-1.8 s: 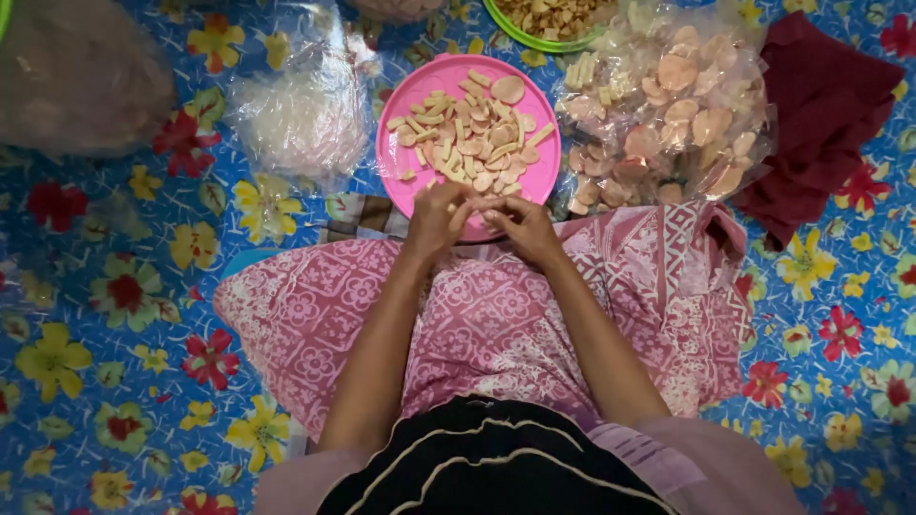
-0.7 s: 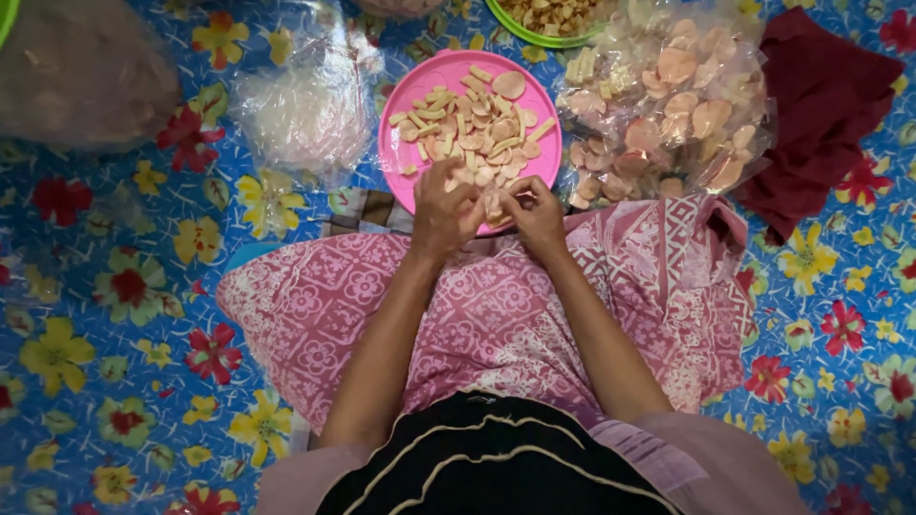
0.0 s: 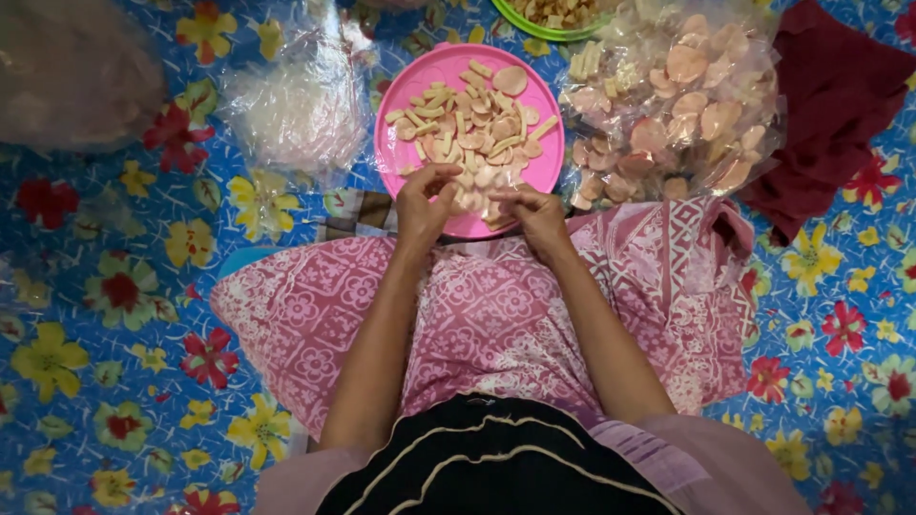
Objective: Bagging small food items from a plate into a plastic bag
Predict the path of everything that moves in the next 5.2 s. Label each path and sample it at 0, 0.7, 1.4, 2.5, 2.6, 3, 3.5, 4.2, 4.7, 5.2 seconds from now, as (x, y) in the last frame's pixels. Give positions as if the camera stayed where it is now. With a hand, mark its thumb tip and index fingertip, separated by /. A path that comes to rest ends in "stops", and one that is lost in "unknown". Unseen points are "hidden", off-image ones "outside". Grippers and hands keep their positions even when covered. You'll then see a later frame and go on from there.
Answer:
small clear plastic bag: (477, 197) (490, 204) (448, 179) (462, 169) (472, 178) (492, 193) (490, 205) (485, 197) (485, 197) (485, 208)
large round pink cracker: (510, 80) (510, 80) (510, 80) (514, 132) (517, 159) (509, 180) (494, 206) (490, 207) (491, 208) hidden
left hand: (455, 188)/(460, 166) (490, 211)/(488, 184) (445, 169)/(432, 153) (463, 173)/(454, 152) (468, 183)/(463, 160) (476, 195)/(475, 172) (482, 211)/(488, 180) (482, 195)/(476, 155) (487, 206)/(483, 158) (487, 213)/(488, 165)
right hand: (501, 216)/(486, 200) (503, 216)/(487, 197) (538, 137)/(529, 125) (519, 138)/(530, 126) (525, 161)/(529, 155) (522, 176)/(525, 165) (498, 194)/(501, 180) (484, 201)/(493, 177) (480, 198)/(486, 187) (482, 201)/(488, 189)

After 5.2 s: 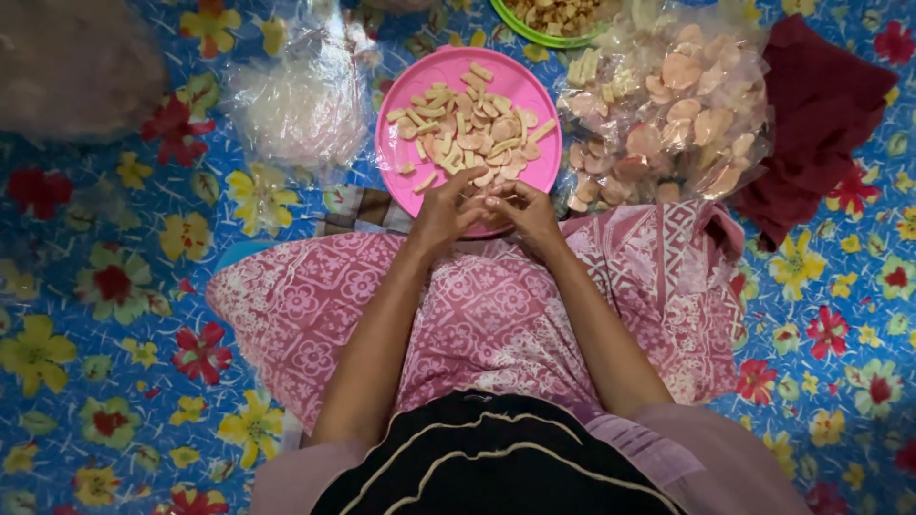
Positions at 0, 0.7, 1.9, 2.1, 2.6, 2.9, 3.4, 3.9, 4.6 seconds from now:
small clear plastic bag: (487, 209) (482, 206) (474, 205) (476, 206) (489, 202) (505, 202) (776, 144) (713, 173) (713, 173)
large round pink cracker: hidden hidden hidden hidden (489, 210) (517, 209) (774, 144) (709, 171) (709, 171)
left hand: (487, 215)/(490, 168) (487, 208)/(484, 173) (477, 183)/(475, 181) (477, 185)/(475, 181) (476, 196)/(473, 173) (477, 203)/(473, 177) (466, 191)/(469, 185) (404, 169)/(396, 144) (393, 142)/(393, 140)
right hand: (482, 203)/(488, 191) (481, 217)/(488, 198) (479, 206)/(478, 191) (482, 206)/(485, 198) (504, 206)/(512, 192) (534, 197)/(539, 187) (799, 156)/(818, 147) (571, 161)/(576, 152) (501, 193)/(501, 182)

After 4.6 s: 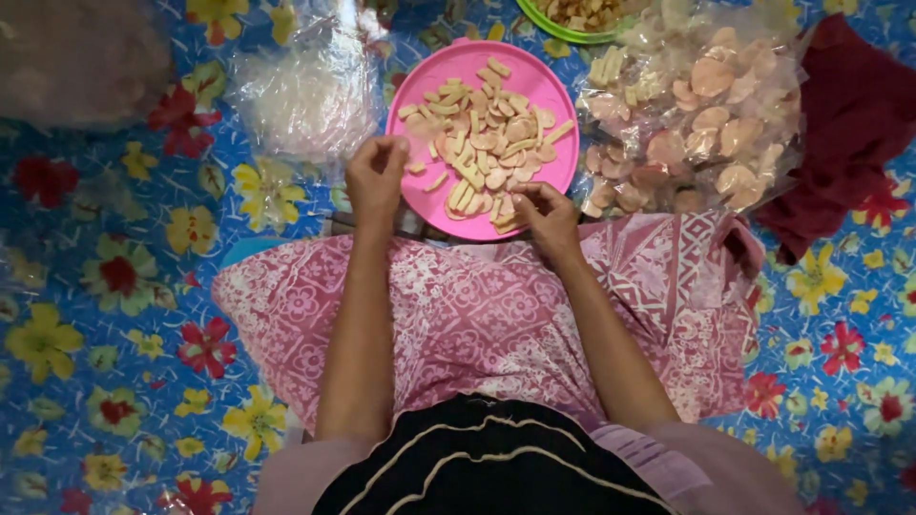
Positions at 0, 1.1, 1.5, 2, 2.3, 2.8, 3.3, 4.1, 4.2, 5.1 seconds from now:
small clear plastic bag: (417, 145) (488, 219) (484, 195) (498, 221) (497, 221) (503, 216) (497, 209) (502, 210) (498, 203) (489, 187)
left hand: (407, 144)/(406, 141) (484, 203)/(476, 209) (449, 190)/(442, 166) (508, 216)/(507, 201) (506, 210)/(504, 202) (499, 209)/(492, 206) (487, 198)/(488, 183) (502, 208)/(497, 187) (491, 192)/(485, 176) (479, 180)/(472, 164)
right hand: (515, 197)/(517, 186) (496, 228)/(496, 219) (520, 206)/(519, 197) (498, 221)/(500, 219) (501, 217)/(504, 215) (516, 215)/(504, 210) (525, 216)/(513, 206) (510, 217)/(504, 198) (521, 201)/(517, 185) (520, 161)/(527, 150)

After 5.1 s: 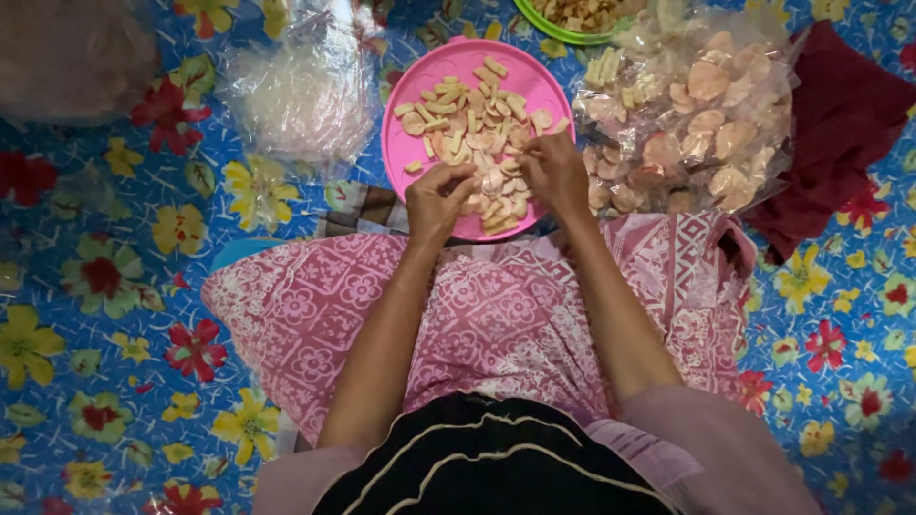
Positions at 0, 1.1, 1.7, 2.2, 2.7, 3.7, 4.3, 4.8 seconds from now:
small clear plastic bag: (490, 186) (500, 212) (499, 211) (499, 199) (501, 198) (502, 208) (501, 207) (496, 190)
left hand: (479, 180)/(473, 163) (500, 212)/(499, 193) (496, 206)/(500, 184) (491, 195)/(493, 175) (490, 196)/(490, 176) (497, 208)/(500, 188) (498, 206)/(505, 179) (481, 188)/(486, 162)
right hand: (519, 160)/(527, 150) (509, 205)/(515, 192) (502, 205)/(508, 189) (537, 187)/(541, 166) (522, 188)/(533, 178) (513, 199)/(519, 186) (510, 192)/(515, 184) (547, 183)/(546, 166)

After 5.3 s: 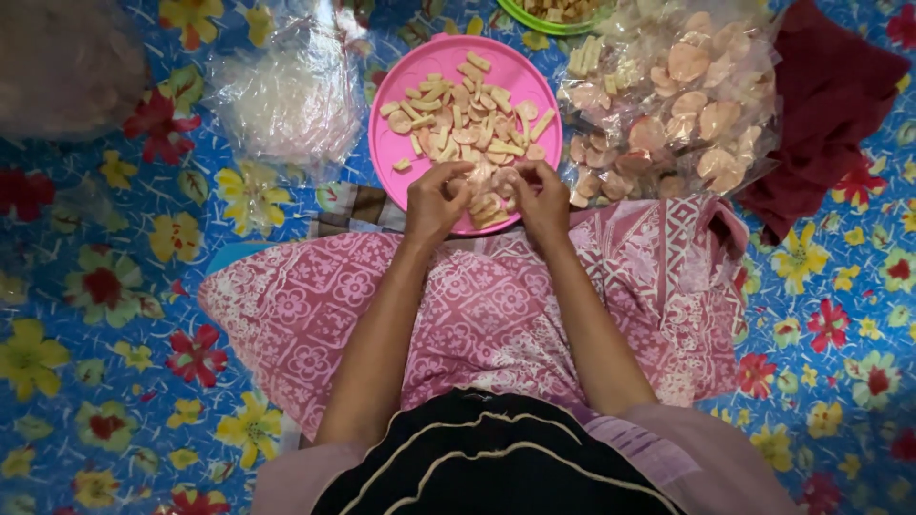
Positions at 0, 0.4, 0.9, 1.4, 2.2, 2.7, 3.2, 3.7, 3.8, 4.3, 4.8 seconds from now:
small clear plastic bag: (488, 190) (489, 197) (485, 203) (487, 197) (482, 201) (479, 206) (481, 202) (620, 168) (698, 146) hidden hidden
left hand: (471, 188)/(474, 165) (473, 192)/(477, 167) (474, 199)/(479, 164) (480, 195)/(474, 160) (481, 188)/(482, 173) (468, 183)/(472, 179) (465, 181)/(470, 187) (452, 170)/(457, 162) (456, 173)/(461, 164) (457, 172)/(458, 161) (331, 136)/(324, 122)
right hand: (505, 177)/(513, 167) (499, 186)/(506, 174) (491, 201)/(499, 179) (497, 189)/(498, 166) (484, 191)/(484, 184) (487, 194)/(487, 188) (490, 201)/(491, 196) (618, 188)/(626, 175) (713, 174)/(719, 165) (709, 150)/(722, 137) (495, 195)/(494, 184)

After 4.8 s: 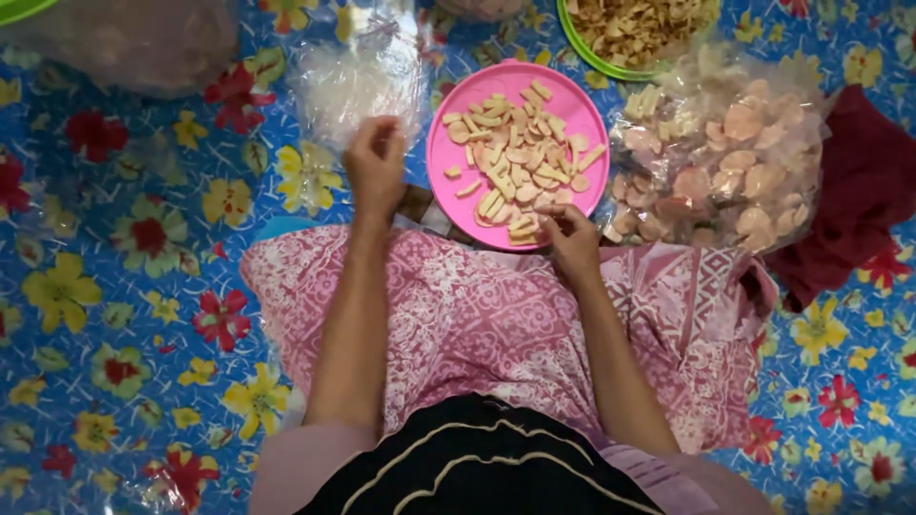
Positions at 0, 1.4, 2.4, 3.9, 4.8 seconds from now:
small clear plastic bag: hidden (360, 112) (526, 221) (534, 224) (536, 238)
left hand: (402, 134)/(399, 121) (335, 91)/(341, 97) (510, 225)/(511, 205) (533, 216)/(534, 204) (535, 228)/(533, 225)
right hand: (541, 217)/(542, 207) (540, 215)/(540, 206) (545, 217)/(546, 216) (542, 215)/(543, 210) (533, 230)/(538, 225)

